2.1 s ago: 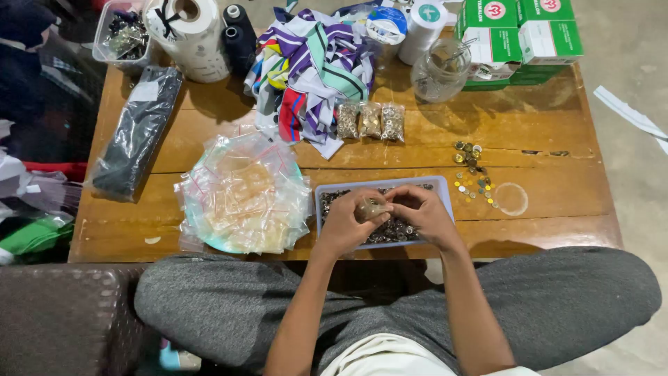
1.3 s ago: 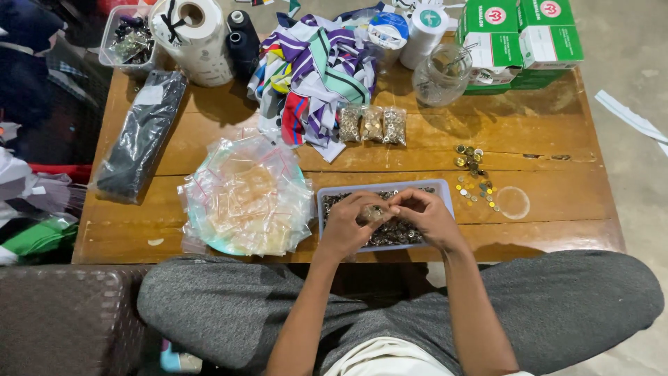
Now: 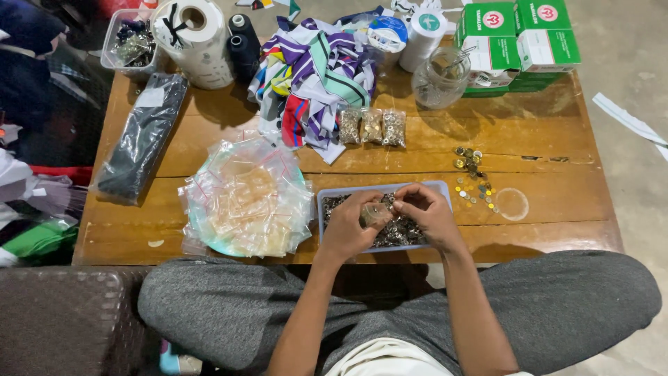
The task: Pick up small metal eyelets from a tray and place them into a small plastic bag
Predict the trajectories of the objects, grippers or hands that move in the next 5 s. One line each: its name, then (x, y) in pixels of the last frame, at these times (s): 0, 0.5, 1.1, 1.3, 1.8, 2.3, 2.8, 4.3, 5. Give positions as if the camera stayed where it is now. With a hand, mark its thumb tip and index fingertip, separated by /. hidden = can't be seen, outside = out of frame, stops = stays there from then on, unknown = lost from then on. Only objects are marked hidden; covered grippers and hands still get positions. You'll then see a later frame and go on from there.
small clear plastic bag of eyelets: (376, 214) (371, 213) (361, 203) (360, 197) (361, 196) (362, 201) (370, 205) (364, 197) (358, 198)
left hand: (390, 218)/(384, 198) (386, 213)/(382, 210) (381, 210)/(371, 194) (380, 201)/(366, 176) (376, 201)/(368, 186) (377, 201)/(375, 191) (385, 205)/(378, 191) (381, 202)/(372, 184) (378, 199)/(365, 193)
right hand: (391, 206)/(395, 196) (393, 198)/(393, 190) (388, 210)/(383, 197) (389, 212)/(383, 203) (384, 215)/(381, 206) (392, 212)/(395, 207) (398, 205)/(399, 199) (386, 221)/(378, 207) (388, 205)/(389, 197)

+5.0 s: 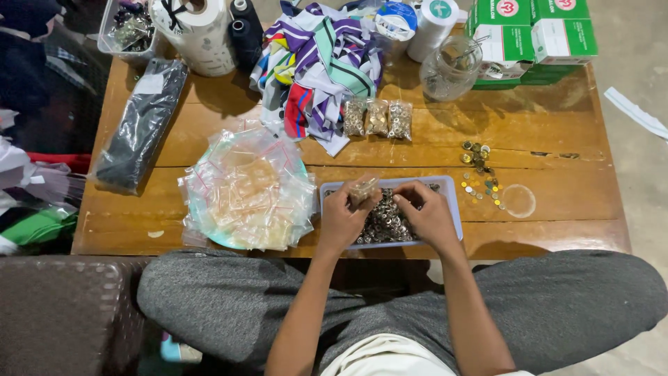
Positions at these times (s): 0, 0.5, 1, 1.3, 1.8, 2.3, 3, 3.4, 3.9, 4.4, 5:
small clear plastic bag of eyelets: (361, 192) (356, 188) (360, 193) (370, 197) (373, 197) (351, 192) (360, 187) (362, 187) (369, 194) (379, 201) (383, 194)
left hand: (382, 194)/(369, 187) (371, 189)/(372, 174) (379, 190)/(366, 190) (383, 196)/(382, 189) (387, 199)/(375, 194) (369, 187)/(362, 179) (381, 194)/(367, 170) (381, 192)/(370, 175) (381, 195)/(381, 182) (387, 210)/(387, 192) (382, 207)/(376, 192)
right hand: (392, 199)/(393, 191) (391, 206)/(390, 201) (388, 203)/(384, 198) (400, 188)/(403, 180) (402, 191)/(396, 182) (383, 218)/(378, 209) (392, 210)/(382, 203) (386, 212)/(383, 205) (393, 196)/(393, 190) (393, 201)/(387, 190) (412, 189)/(407, 179)

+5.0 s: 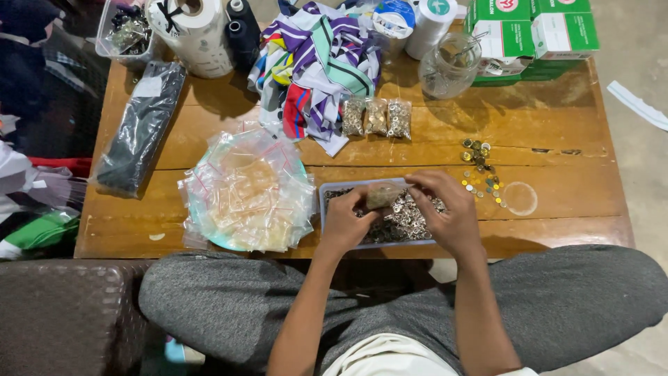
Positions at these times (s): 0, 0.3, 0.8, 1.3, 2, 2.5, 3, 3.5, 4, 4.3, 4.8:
small clear plastic bag of eyelets: (382, 195) (367, 193) (362, 189) (359, 188) (361, 190) (363, 192) (367, 193) (370, 195) (371, 196) (374, 197) (382, 204)
left hand: (381, 208)/(375, 193) (377, 198)/(366, 193) (376, 195)/(371, 192) (370, 189)/(371, 179) (374, 193)/(371, 183) (377, 196)/(374, 185) (379, 195)/(376, 182) (380, 197)/(378, 185) (381, 198)/(376, 186) (382, 199)/(383, 190) (391, 215)/(387, 198)
right hand: (410, 190)/(405, 179) (416, 202)/(414, 189) (399, 211)/(393, 198) (406, 201)/(393, 194) (401, 207)/(396, 191) (399, 198)/(402, 190) (397, 203)/(401, 193) (396, 205)/(401, 196) (396, 209)/(397, 198) (396, 202)/(398, 193) (398, 199)/(395, 192)

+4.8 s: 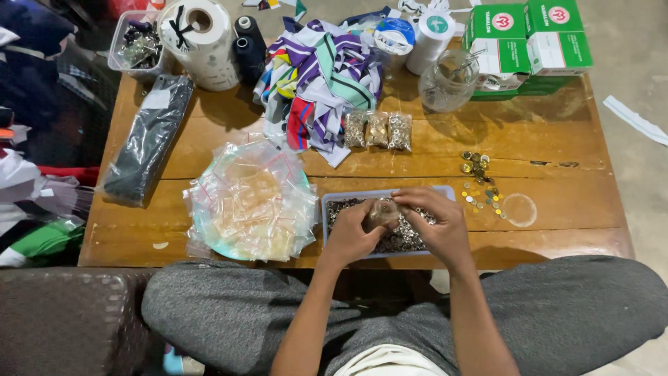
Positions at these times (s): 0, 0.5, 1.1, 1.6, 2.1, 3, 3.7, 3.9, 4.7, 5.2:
small clear plastic bag of eyelets: (383, 213) (370, 203) (364, 202) (364, 201) (361, 200) (381, 211) (367, 199) (363, 199) (354, 196) (355, 202)
left hand: (392, 225)/(388, 208) (383, 210)/(376, 190) (383, 207)/(369, 190) (380, 206)/(372, 190) (376, 202)/(370, 192) (388, 222)/(386, 210) (384, 207)/(370, 186) (381, 207)/(365, 190) (368, 202)/(362, 186) (375, 203)/(365, 192)
right hand: (399, 209)/(396, 202) (396, 220)/(390, 209) (403, 210)/(398, 202) (389, 223)/(388, 216) (385, 226)/(380, 218) (394, 209)/(392, 195) (403, 204)/(401, 196) (393, 221)/(388, 210) (392, 210)/(393, 204) (379, 224)/(372, 214)

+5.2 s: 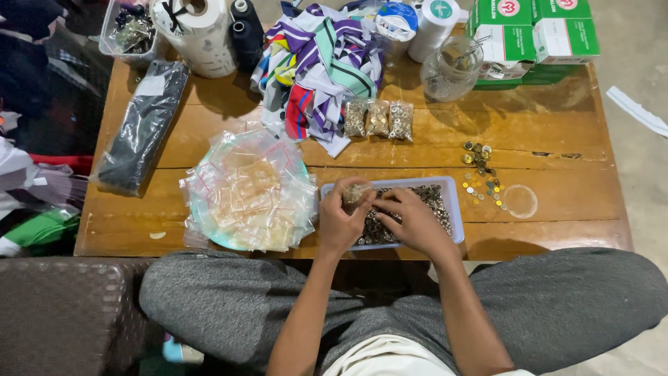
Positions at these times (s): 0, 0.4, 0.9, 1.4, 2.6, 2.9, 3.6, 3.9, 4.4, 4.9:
small clear plastic bag of eyelets: (355, 194) (357, 196) (361, 195) (380, 205) (365, 194) (377, 199) (368, 195) (363, 192) stops
left hand: (375, 195)/(366, 184) (376, 195)/(366, 186) (379, 198)/(370, 186) (388, 212)/(386, 198) (380, 195)/(375, 182) (383, 209)/(386, 190) (382, 197)/(377, 194) (380, 193)/(378, 186) (378, 195)/(374, 181) (377, 195)/(373, 181)
right hand: (378, 217)/(372, 207) (383, 212)/(380, 201) (393, 213)/(393, 207) (396, 200)/(394, 194) (389, 200)/(389, 193) (398, 194)/(395, 189) (403, 205)/(397, 193) (398, 208)/(392, 199) (398, 207)/(395, 196) (393, 213)/(395, 208)

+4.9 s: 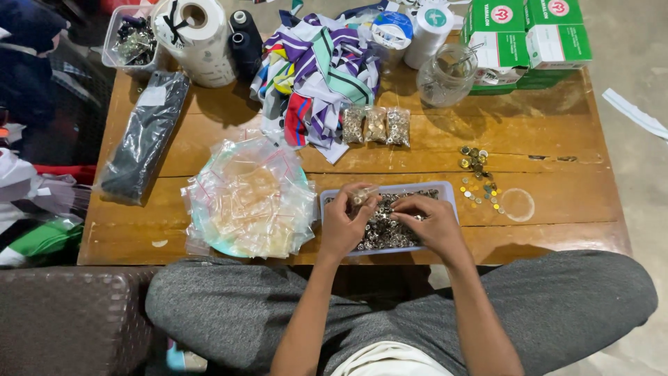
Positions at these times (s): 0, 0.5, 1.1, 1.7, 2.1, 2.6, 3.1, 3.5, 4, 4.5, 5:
small clear plastic bag of eyelets: (361, 196) (364, 196) (365, 197) (366, 198) (367, 199) (376, 208) (379, 213) (377, 212) (380, 211) (363, 208) (362, 210)
left hand: (375, 200)/(371, 186) (375, 201)/(373, 188) (377, 201)/(373, 189) (376, 202)/(374, 190) (377, 203)/(374, 190) (390, 214)/(386, 195) (392, 222)/(391, 201) (393, 220)/(387, 200) (391, 224)/(390, 204) (376, 201)/(380, 200) (384, 210)/(373, 203)
right hand: (391, 218)/(393, 213) (394, 217)/(392, 210) (396, 217)/(391, 209) (398, 219)/(394, 208) (395, 214)/(392, 206) (396, 218)/(396, 208) (395, 219)/(395, 211) (400, 213)/(400, 203) (398, 203)/(397, 197) (396, 213)/(390, 204) (408, 212)/(394, 204)

